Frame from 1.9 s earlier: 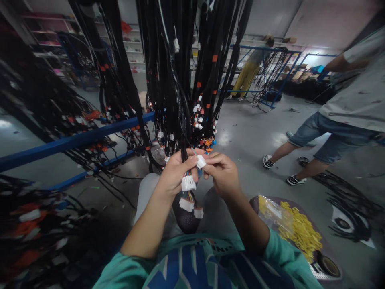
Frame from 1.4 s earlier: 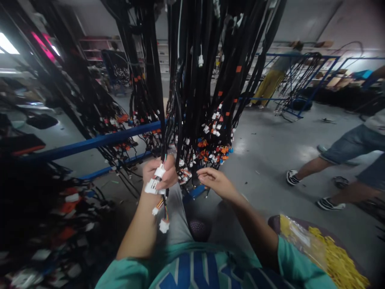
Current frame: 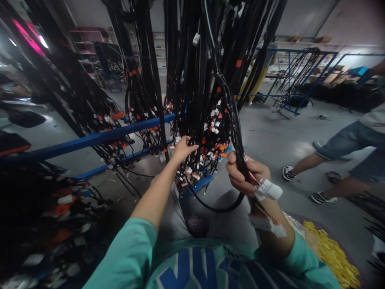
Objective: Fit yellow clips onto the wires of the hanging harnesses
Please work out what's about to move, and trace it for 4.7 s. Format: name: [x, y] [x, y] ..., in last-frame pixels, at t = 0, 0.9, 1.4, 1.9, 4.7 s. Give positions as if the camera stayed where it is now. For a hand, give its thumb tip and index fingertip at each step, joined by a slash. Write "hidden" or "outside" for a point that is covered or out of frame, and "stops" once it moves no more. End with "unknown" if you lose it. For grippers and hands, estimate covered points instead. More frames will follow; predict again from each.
black wire harness with white connectors: [253, 178] [234, 178] [237, 175] [223, 169] [201, 168]
left hand: [198, 147]/[193, 141] [208, 196]/[208, 190] [204, 162]/[206, 163] unknown
right hand: [247, 165]/[229, 162] [227, 168]/[224, 160] [228, 167]/[228, 159] [213, 170]/[214, 163] [295, 241]/[293, 237]

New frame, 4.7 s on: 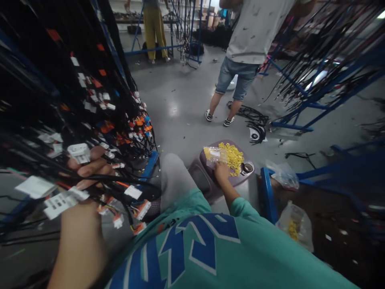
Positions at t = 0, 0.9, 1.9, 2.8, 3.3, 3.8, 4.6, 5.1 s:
black wire harness with white connectors: [75, 183] [75, 186] [99, 186] [84, 191] [88, 190] [86, 193] [84, 194] [76, 199]
small yellow clip: hidden hidden [163, 163] [91, 166] [90, 167] [89, 169] hidden hidden
left hand: [70, 155]/[88, 155] [70, 164]/[84, 160] [96, 161]/[106, 156] [87, 169]/[104, 152] [92, 166]/[106, 150] [86, 166]/[106, 155] [90, 165]/[102, 156] [88, 170]/[100, 156]
right hand: [216, 165]/[215, 164] [215, 162]/[215, 163] [162, 165]/[164, 162] [93, 169]/[93, 171] [90, 168]/[96, 171] [89, 169]/[94, 172] [84, 175]/[83, 171] [81, 181]/[77, 175]

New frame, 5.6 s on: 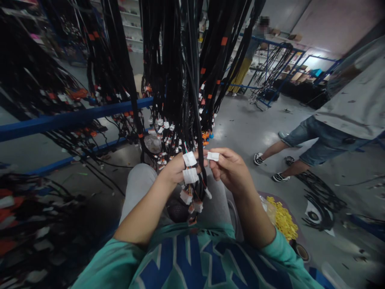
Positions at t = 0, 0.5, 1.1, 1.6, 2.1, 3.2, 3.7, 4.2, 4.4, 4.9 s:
black wire harness with white connectors: [194, 169] [199, 163] [194, 163] [192, 160] [197, 159] [203, 165] [205, 168] [211, 172] [216, 172] [228, 173]
right hand: [217, 158]/[211, 153] [233, 160]/[227, 154] [229, 175]/[222, 168] [264, 166]/[261, 166] [263, 168]/[257, 164] [255, 161]/[250, 156] [227, 164]/[205, 167] [226, 167]/[204, 170] [228, 168]/[211, 174] [240, 180]/[216, 180]

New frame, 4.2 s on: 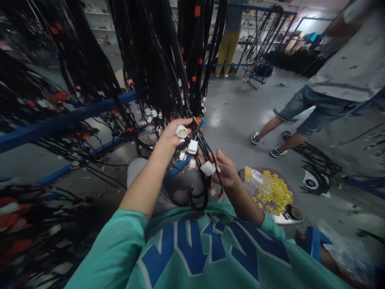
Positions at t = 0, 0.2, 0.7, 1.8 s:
black wire harness with white connectors: [200, 154] [205, 153] [214, 151] [117, 171]
right hand: [214, 147]/[193, 153] [216, 148]/[200, 155] [225, 156]/[205, 160] [181, 186]/[171, 182]

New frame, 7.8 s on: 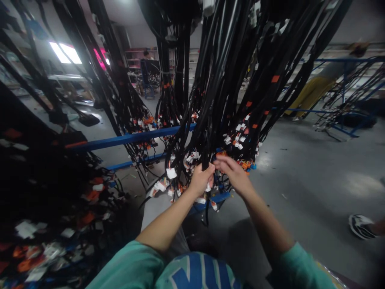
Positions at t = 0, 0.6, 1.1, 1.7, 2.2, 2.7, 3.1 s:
black wire harness with white connectors: [208, 177] [203, 170] [205, 186] [216, 213] [235, 202] [235, 207] [241, 219]
left hand: [216, 164]/[210, 172] [211, 173]/[209, 181] [213, 186]/[209, 192] [227, 200]/[224, 196] [226, 175]/[232, 176] [233, 186]/[232, 194] [247, 216]/[237, 219]
right hand: [219, 166]/[216, 162] [206, 148]/[200, 153] [205, 161]/[202, 166] [226, 191]/[217, 188] [255, 228]/[236, 213] [246, 221]/[238, 220] [256, 236]/[247, 228]

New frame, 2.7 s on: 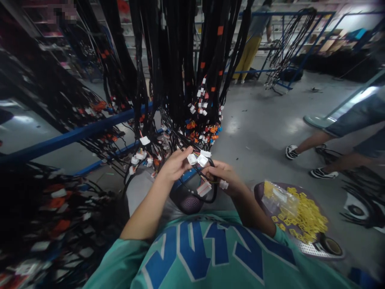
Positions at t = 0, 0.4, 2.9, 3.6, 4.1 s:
black wire harness with white connectors: [200, 162] [208, 171] [201, 172] [198, 177] [197, 179]
left hand: [196, 147]/[196, 153] [209, 165]/[204, 171] [206, 162]/[211, 161] [204, 164]/[209, 166] [205, 164]/[206, 169]
right hand: [208, 168]/[204, 171] [221, 179]/[215, 177] [258, 207]/[259, 206] [226, 174]/[224, 172] [219, 180]/[219, 176]

